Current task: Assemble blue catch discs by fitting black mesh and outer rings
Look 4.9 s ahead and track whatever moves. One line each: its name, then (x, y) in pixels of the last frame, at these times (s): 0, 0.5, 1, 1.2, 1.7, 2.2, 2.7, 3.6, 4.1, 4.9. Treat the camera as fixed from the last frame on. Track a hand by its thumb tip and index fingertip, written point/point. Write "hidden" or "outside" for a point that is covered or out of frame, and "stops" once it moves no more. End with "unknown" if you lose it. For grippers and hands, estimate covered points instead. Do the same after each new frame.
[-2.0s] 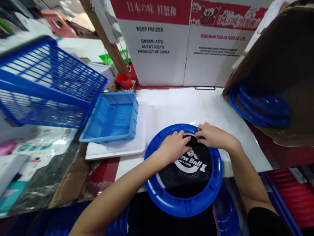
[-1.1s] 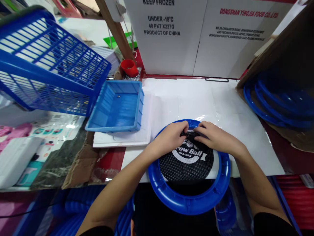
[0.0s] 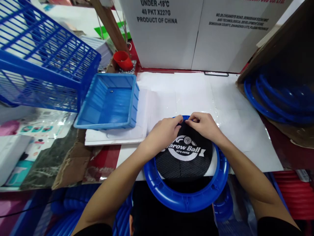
blue plastic ring: (186, 164) (186, 163) (186, 164) (187, 165) (188, 164) (188, 155) (188, 154) (190, 151) (189, 156) (188, 152)
black Throw Ball mesh: (184, 150) (184, 150) (184, 150) (184, 151) (184, 151) (186, 146) (189, 145) (193, 142) (193, 148) (192, 150)
left hand: (178, 125)/(182, 124) (176, 126)/(180, 124) (174, 126)/(179, 126) (173, 128)/(179, 126) (174, 128)/(180, 125) (181, 172)/(190, 155) (193, 165)/(196, 162) (186, 159)/(194, 155) (184, 173)/(188, 171) (177, 181)/(184, 187)
right hand: (186, 121)/(188, 125) (185, 120)/(188, 125) (186, 120)/(188, 125) (186, 121)/(189, 125) (188, 122)/(189, 123) (187, 117)/(188, 117) (197, 118)/(195, 117) (198, 158)/(194, 159) (195, 173)/(186, 172) (195, 185)/(185, 190)

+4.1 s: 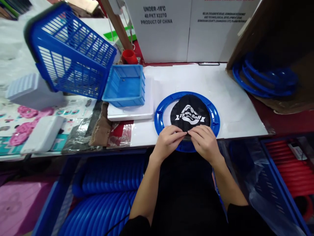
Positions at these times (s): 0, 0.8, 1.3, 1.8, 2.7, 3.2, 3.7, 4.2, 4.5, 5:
black Throw Ball mesh: (190, 115) (189, 119) (190, 119) (190, 122) (189, 124) (188, 124) (186, 123) (185, 121) stops
left hand: (184, 134)/(187, 134) (179, 142)/(185, 146) (179, 143)/(184, 146) (184, 102)/(184, 103) (173, 109)/(174, 111) (175, 111)/(176, 113) (184, 108)/(187, 105) (186, 98)/(186, 96) (182, 96)/(187, 98) (181, 96)/(187, 96)
right hand: (192, 135)/(185, 133) (193, 145)/(185, 148) (192, 145)/(187, 149) (191, 96)/(190, 97) (190, 102)/(189, 103) (193, 102)/(192, 105) (194, 101)/(189, 101) (193, 97)/(191, 99) (190, 96)/(189, 98) (190, 94)/(189, 95)

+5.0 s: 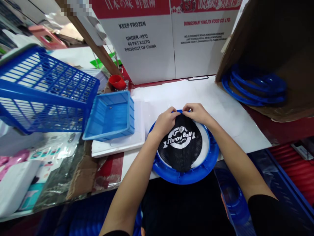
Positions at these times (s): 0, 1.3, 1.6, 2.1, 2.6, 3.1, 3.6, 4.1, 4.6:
blue plastic ring: (184, 146) (185, 145) (183, 146) (182, 150) (194, 171) (194, 169) (194, 170) (194, 168) (195, 167)
black Throw Ball mesh: (180, 141) (180, 140) (181, 142) (180, 146) (193, 163) (193, 159) (193, 159) (193, 156) (193, 154)
left hand: (174, 115)/(181, 114) (172, 117)/(178, 116) (180, 132)/(184, 129) (208, 165)/(200, 147) (190, 135)/(189, 131) (193, 142)/(192, 136) (190, 139)/(190, 138) (189, 129)/(190, 131) (188, 130)/(191, 131)
right hand: (184, 113)/(183, 113) (184, 114)/(182, 115) (185, 111)/(184, 112) (198, 142)/(198, 140) (200, 142)/(205, 140) (195, 134)/(198, 134) (195, 138)/(196, 138) (196, 128)/(197, 131) (195, 126)/(196, 130)

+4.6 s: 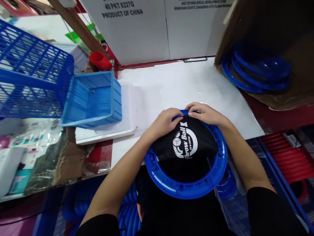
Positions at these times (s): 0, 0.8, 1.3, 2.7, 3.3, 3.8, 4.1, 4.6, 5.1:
blue plastic ring: (186, 154) (186, 153) (186, 154) (186, 125) (184, 128) (182, 129) (182, 130) stops
black Throw Ball mesh: (185, 142) (185, 141) (185, 141) (185, 120) (185, 120) (182, 123) (182, 124) (182, 127) (182, 128)
left hand: (181, 117)/(184, 118) (180, 115)/(183, 117) (179, 113)/(181, 116) (180, 140)/(183, 133) (179, 138)/(182, 140) (179, 138)/(182, 138) (178, 141)/(183, 138) (178, 151)/(181, 153) (178, 156)/(180, 159)
right hand: (188, 114)/(189, 118) (187, 113)/(189, 117) (188, 114)/(189, 117) (188, 92)/(188, 95) (187, 142)/(180, 142) (187, 138)/(183, 139) (187, 142)/(181, 142) (194, 151)/(188, 155) (194, 155)/(189, 158)

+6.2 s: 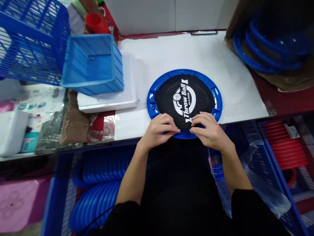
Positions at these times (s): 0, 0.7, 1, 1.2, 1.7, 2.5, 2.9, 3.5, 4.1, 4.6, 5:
blue plastic ring: (184, 104) (185, 105) (186, 105) (186, 105) (194, 126) (193, 127) (192, 126) (193, 126) (192, 128) (189, 128) (188, 128)
black Throw Ball mesh: (184, 101) (185, 101) (186, 102) (185, 102) (193, 122) (194, 121) (193, 120) (193, 121) (193, 122) (190, 121) (189, 122)
left hand: (179, 130)/(181, 133) (180, 129)/(180, 132) (178, 130)/(178, 132) (174, 115)/(169, 107) (178, 113)/(176, 101) (176, 94)/(177, 97) (176, 91)/(177, 95) (177, 91)/(179, 93) (181, 90)/(182, 93) (182, 90)/(184, 93) (181, 88)/(182, 91)
right hand: (194, 128)/(189, 134) (186, 131)/(178, 134) (186, 133)/(180, 135) (189, 127)/(183, 129) (193, 102)/(188, 99) (194, 93)/(197, 93) (195, 86)/(196, 90) (195, 86)/(197, 90) (195, 88)/(196, 91) (189, 90)/(191, 92) (189, 88)/(191, 90)

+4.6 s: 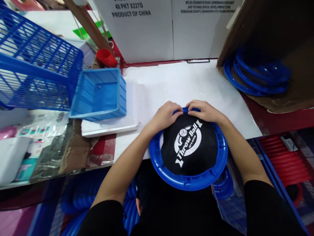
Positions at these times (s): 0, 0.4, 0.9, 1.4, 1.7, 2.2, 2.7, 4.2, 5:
left hand: (181, 112)/(183, 115) (180, 110)/(181, 112) (180, 111)/(179, 114) (181, 109)/(181, 113) (182, 109)/(181, 112) (181, 109)/(180, 113) (184, 114)/(185, 116) (185, 128)/(182, 121) (177, 121)/(174, 120)
right hand: (187, 113)/(189, 115) (187, 111)/(188, 112) (186, 112)/(188, 113) (186, 111)/(187, 112) (186, 110)/(188, 112) (185, 110)/(188, 112) (185, 110)/(187, 112) (190, 120)/(189, 117) (194, 125)/(195, 121)

